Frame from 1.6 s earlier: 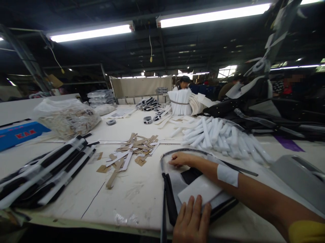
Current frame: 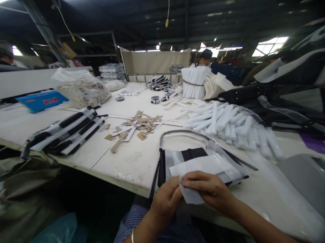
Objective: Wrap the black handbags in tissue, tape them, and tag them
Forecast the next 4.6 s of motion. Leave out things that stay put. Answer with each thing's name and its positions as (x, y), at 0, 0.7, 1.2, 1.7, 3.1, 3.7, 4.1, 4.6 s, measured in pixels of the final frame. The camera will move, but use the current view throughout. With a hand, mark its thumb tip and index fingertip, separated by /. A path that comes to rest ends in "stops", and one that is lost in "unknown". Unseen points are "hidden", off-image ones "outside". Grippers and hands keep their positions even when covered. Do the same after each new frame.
black handbag: (198, 169) (192, 169) (191, 167) (192, 161) (195, 167) stops
white tissue strip: (190, 192) (182, 178) (180, 178) (175, 187) (179, 209) (180, 208) (179, 209) (178, 210)
left hand: (185, 196)/(185, 184) (180, 194)/(189, 186) (178, 193)/(187, 184) (173, 184)/(181, 175) (172, 182)/(182, 175) (174, 185)/(183, 175) (176, 186)/(184, 175) (175, 183)/(184, 176)
right hand: (193, 188)/(181, 184) (194, 174)/(188, 173) (171, 156)/(171, 161) (189, 196)/(182, 188) (186, 242)/(180, 231) (182, 189)/(187, 189) (182, 187)/(188, 192) (188, 213)/(177, 204)

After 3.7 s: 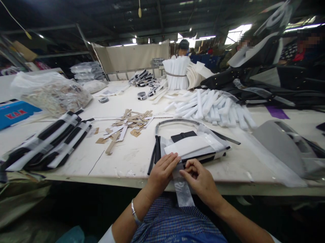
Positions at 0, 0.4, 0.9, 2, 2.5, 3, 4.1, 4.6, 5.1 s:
white tissue strip: (182, 186) (181, 186) (181, 188) (182, 178) (176, 158) (174, 156) stops
left hand: (174, 169)/(180, 158) (176, 169)/(181, 157) (174, 167)/(181, 159) (174, 166)/(179, 160) (169, 164)/(174, 160) (170, 165)/(176, 158) (172, 168)/(176, 156) (173, 167)/(177, 156) (172, 168)/(178, 159)
right hand: (181, 170)/(186, 169) (181, 169)/(187, 172) (190, 189)/(179, 184) (187, 172)/(177, 171) (178, 154)/(175, 155) (175, 151)/(176, 148) (290, 135)/(286, 133) unknown

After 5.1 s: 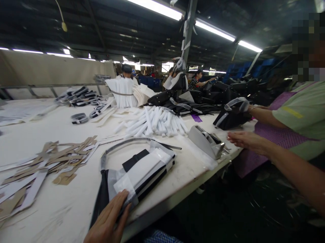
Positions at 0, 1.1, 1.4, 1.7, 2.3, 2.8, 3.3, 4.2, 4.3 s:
white tissue strip: (125, 188) (124, 191) (122, 192) (124, 196) (127, 195) (127, 194) (123, 191) stops
piece of clear tape: (226, 138) (187, 177) (132, 188) (119, 190) (123, 192) (125, 189) hidden hidden hidden
left hand: (124, 210)/(130, 193) (124, 210)/(125, 193) (123, 209)/(120, 191) (123, 210)/(118, 191) (120, 209)/(127, 192) (121, 209)/(128, 194) stops
right hand: (227, 132)/(230, 136) (196, 177)/(190, 177) (136, 197)/(140, 193) (126, 190)/(128, 187) (126, 190)/(124, 189) (125, 189)/(123, 179) (115, 173)/(118, 168) (114, 173)/(111, 167) (112, 169)/(110, 166)

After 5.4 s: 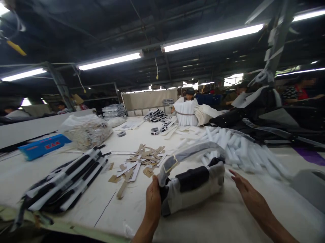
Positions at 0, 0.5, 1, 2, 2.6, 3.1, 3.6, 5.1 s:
coiled strap in wrapping: (155, 130) (155, 130) (155, 130) (154, 130) (173, 141) (162, 145) stops
coiled strap in wrapping: (155, 133) (155, 133) (155, 133) (154, 133) (178, 138) hidden hidden hidden
left hand: (154, 173)/(165, 171) (145, 152)/(154, 155) (150, 132)/(154, 137) (162, 128)/(161, 128) (168, 121)/(169, 121) (171, 123)/(168, 123) (166, 122)/(165, 122) (144, 125)/(142, 124)

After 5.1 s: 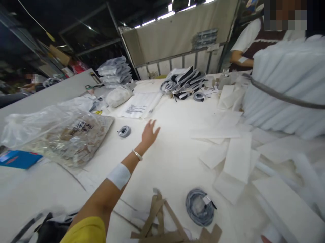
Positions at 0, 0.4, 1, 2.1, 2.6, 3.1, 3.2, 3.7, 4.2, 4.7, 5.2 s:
coiled strap in wrapping: (124, 132) (132, 135) outside outside hidden hidden hidden hidden hidden hidden hidden
left hand: (160, 130)/(157, 123) (138, 139)/(135, 133) outside/(245, 220) unknown

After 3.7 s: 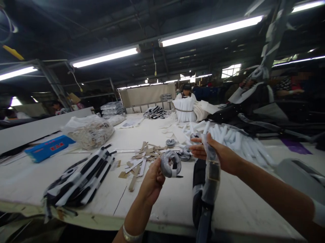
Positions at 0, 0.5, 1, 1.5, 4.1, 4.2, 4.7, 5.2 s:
black handbag: (204, 199) (207, 202) (212, 195) (221, 196) hidden (196, 173) (199, 177) (195, 179)
coiled strap in wrapping: (171, 164) (196, 151) (234, 154) (272, 151) hidden (210, 148) (221, 140) (215, 141)
brown cardboard strip: hidden hidden hidden hidden (272, 163) (252, 166) (204, 166) (200, 161)
brown cardboard strip: hidden hidden hidden hidden (268, 174) (247, 187) hidden hidden
left hand: (162, 157)/(165, 156) (185, 149)/(183, 144) (209, 149)/(209, 152) (231, 155)/(221, 155) unknown
right hand: (205, 134)/(192, 140) (196, 170)/(192, 157) (222, 163)/(213, 163) (233, 160)/(214, 154) (277, 172)/(274, 176) (261, 173)/(261, 180) (214, 171)/(212, 177) (205, 164)/(201, 169)

